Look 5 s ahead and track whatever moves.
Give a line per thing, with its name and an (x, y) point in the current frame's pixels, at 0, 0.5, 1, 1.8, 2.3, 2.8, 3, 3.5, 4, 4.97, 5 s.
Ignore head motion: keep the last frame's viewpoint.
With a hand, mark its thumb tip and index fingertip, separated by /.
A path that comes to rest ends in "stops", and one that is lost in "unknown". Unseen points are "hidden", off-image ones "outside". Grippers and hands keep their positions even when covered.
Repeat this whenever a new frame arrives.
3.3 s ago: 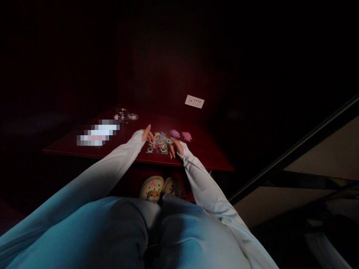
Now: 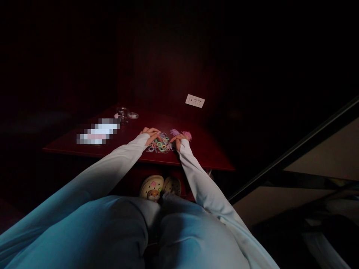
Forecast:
left hand: (158, 131)/(159, 141) (161, 136)/(163, 141) (157, 131)/(158, 140) (157, 138)/(160, 138) (162, 141)/(161, 139) (162, 140)/(159, 140) (162, 137)/(159, 137) (162, 137)/(160, 138) (162, 135)/(159, 137) (160, 139)/(158, 139) (160, 139)/(158, 139)
right hand: (175, 138)/(169, 143) (173, 141)/(167, 143) (167, 143)/(160, 142) (167, 142)/(162, 144) (168, 140)/(163, 142) (170, 139)/(165, 141) (170, 139)/(165, 141) (163, 139)/(163, 140) (164, 141)/(164, 139) (179, 133)/(177, 136) (183, 133)/(181, 135)

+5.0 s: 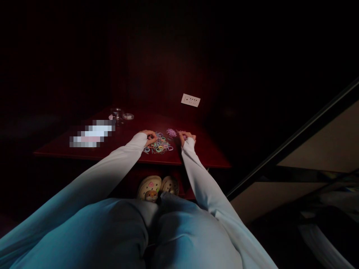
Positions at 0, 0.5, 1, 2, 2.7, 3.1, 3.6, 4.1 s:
right hand: (180, 132)/(178, 135) (189, 137)/(189, 139) (191, 135)/(189, 141) (159, 139)/(159, 139) (155, 139)/(156, 140) stops

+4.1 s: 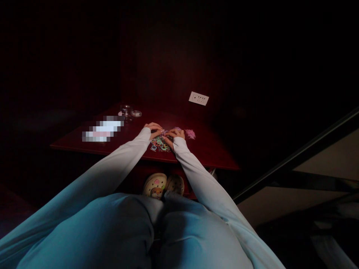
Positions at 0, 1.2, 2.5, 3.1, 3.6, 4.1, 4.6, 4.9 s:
right hand: (162, 136)/(163, 135) (163, 135)/(164, 136) (170, 132)/(170, 132) (169, 132)/(169, 133) (183, 133)/(183, 132) (187, 137)/(182, 137) (184, 138)/(179, 135) (188, 137)/(184, 136)

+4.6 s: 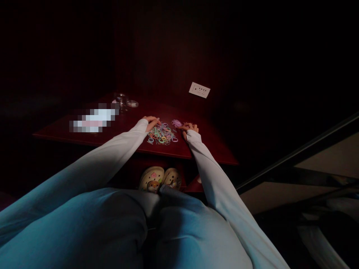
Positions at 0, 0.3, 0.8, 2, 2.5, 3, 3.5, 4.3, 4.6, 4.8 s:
right hand: (183, 132)/(177, 128) (186, 130)/(182, 129) (188, 130)/(184, 130) (182, 130)/(178, 130) (177, 132)/(173, 131) (176, 132)/(170, 131) (174, 132)/(166, 128) (171, 133)/(164, 131) stops

